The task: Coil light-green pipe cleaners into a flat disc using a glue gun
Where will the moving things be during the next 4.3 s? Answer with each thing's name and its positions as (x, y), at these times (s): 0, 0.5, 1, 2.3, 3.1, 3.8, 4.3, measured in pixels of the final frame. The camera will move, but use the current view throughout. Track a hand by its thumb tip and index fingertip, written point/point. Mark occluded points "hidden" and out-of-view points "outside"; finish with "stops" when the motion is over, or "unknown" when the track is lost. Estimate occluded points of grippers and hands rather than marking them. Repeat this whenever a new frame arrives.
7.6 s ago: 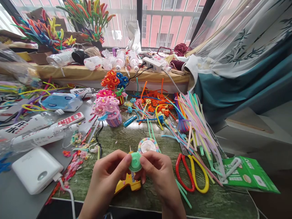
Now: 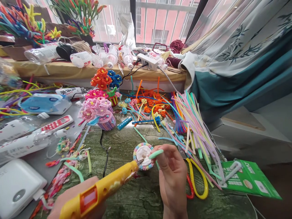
light-green coiled pipe cleaner disc: (156, 155) (151, 153) (146, 155) (145, 152) stops
right hand: (158, 152)/(158, 153) (154, 154)/(156, 151) (150, 155)/(151, 155) (147, 153)/(148, 152) (148, 155)/(146, 150) stops

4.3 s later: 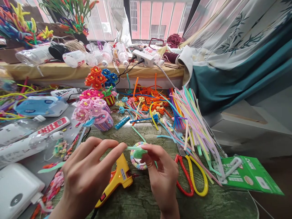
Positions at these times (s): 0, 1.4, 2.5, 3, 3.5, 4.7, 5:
light-green pipe cleaner: (63, 164) (68, 162) (79, 191) (85, 190) (86, 189) (94, 189) (95, 186)
left hand: (109, 149)/(124, 146) (117, 148)/(127, 147) (125, 148)/(130, 149) (128, 149)/(133, 150) (129, 150)/(134, 151) (135, 153)/(139, 153) (136, 152)/(140, 151)
right hand: (145, 155)/(140, 150) (142, 156)/(141, 150) (143, 158)/(145, 152) (142, 158)/(143, 156) (143, 159)/(145, 157) (145, 156)/(150, 158) (146, 156)/(150, 157)

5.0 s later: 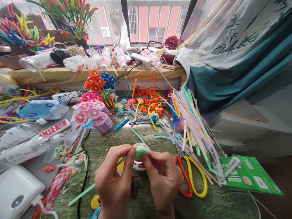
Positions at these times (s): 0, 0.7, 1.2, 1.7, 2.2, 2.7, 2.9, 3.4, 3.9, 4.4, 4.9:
light-green coiled pipe cleaner disc: (141, 153) (140, 151) (139, 152) (136, 151) (140, 156) (140, 160) (140, 159) (149, 155) stops
light-green pipe cleaner: (92, 187) (90, 191) (87, 194) (84, 197) (114, 177) (128, 157) (131, 157) (138, 151) (138, 153) hidden hidden
left hand: (132, 153)/(136, 152) (133, 156)/(133, 147) (131, 157)/(130, 148) (130, 156)/(127, 148) (121, 164)/(123, 160) (130, 158)/(134, 161) (131, 157)/(132, 162) (134, 156)/(135, 159) (136, 157)/(142, 154) (136, 156)/(145, 149) (137, 157)/(149, 147)
right hand: (143, 157)/(146, 158) (141, 157)/(144, 156) (140, 156)/(145, 155) (140, 155)/(141, 149) (145, 155)/(142, 155) (148, 161)/(141, 160) (148, 161)/(142, 160) (153, 157)/(153, 153) (152, 157)/(155, 153) (151, 158)/(152, 156) (153, 160)/(154, 156)

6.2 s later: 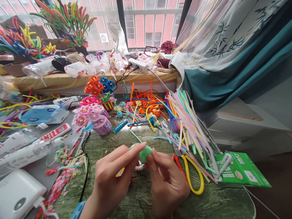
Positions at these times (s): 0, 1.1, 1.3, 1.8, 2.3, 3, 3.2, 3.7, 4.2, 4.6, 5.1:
light-green coiled pipe cleaner disc: (146, 154) (143, 154) (143, 154) (143, 154) (142, 152) (141, 150) (142, 151) (141, 151) (140, 151) (139, 155) (137, 156)
light-green pipe cleaner: hidden hidden hidden hidden (108, 211) (127, 188) (127, 188) (127, 189) (125, 190) (114, 207) (118, 199)
left hand: (135, 156)/(147, 145) (134, 157)/(146, 146) (135, 157)/(146, 146) (133, 156)/(145, 145) (134, 154)/(141, 145) (134, 154)/(135, 158) (135, 155)/(136, 158) (135, 155)/(134, 157) (136, 154)/(135, 157) (132, 155)/(130, 162) (130, 157)/(130, 161)
right hand: (148, 159)/(150, 155) (146, 160)/(147, 158) (146, 159)/(148, 156) (145, 159)/(146, 157) (145, 155)/(150, 150) (145, 151)/(147, 150) (146, 151)/(147, 152) (145, 153)/(147, 154) (144, 153)/(145, 154) (139, 160)/(144, 147) (136, 161)/(137, 151)

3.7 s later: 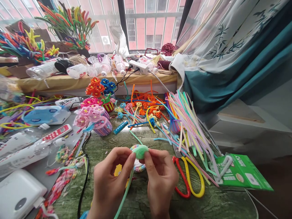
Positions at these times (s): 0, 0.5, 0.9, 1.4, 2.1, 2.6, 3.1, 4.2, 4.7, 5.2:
light-green coiled pipe cleaner disc: (141, 152) (140, 152) (139, 156) (137, 157) (137, 159) (139, 159) (138, 160) (135, 157) stops
light-green pipe cleaner: (127, 190) (125, 191) (114, 208) (118, 200) (118, 200) (119, 199) (122, 195) (118, 190) (117, 193) (117, 194)
left hand: (135, 156)/(134, 158) (136, 155)/(135, 158) (132, 156)/(130, 163) (130, 158)/(130, 163) (130, 158)/(130, 163) (131, 159)/(131, 164) (133, 159)/(132, 163) (129, 155)/(127, 161) (130, 162)/(129, 167) (127, 160)/(127, 163)
right hand: (145, 155)/(147, 155) (144, 154)/(145, 156) (139, 161)/(144, 148) (136, 163)/(137, 152) (136, 163)/(140, 153) (136, 162)/(140, 154) (136, 162)/(137, 156) (134, 158)/(137, 165) (134, 158)/(139, 165) (131, 162)/(135, 169)

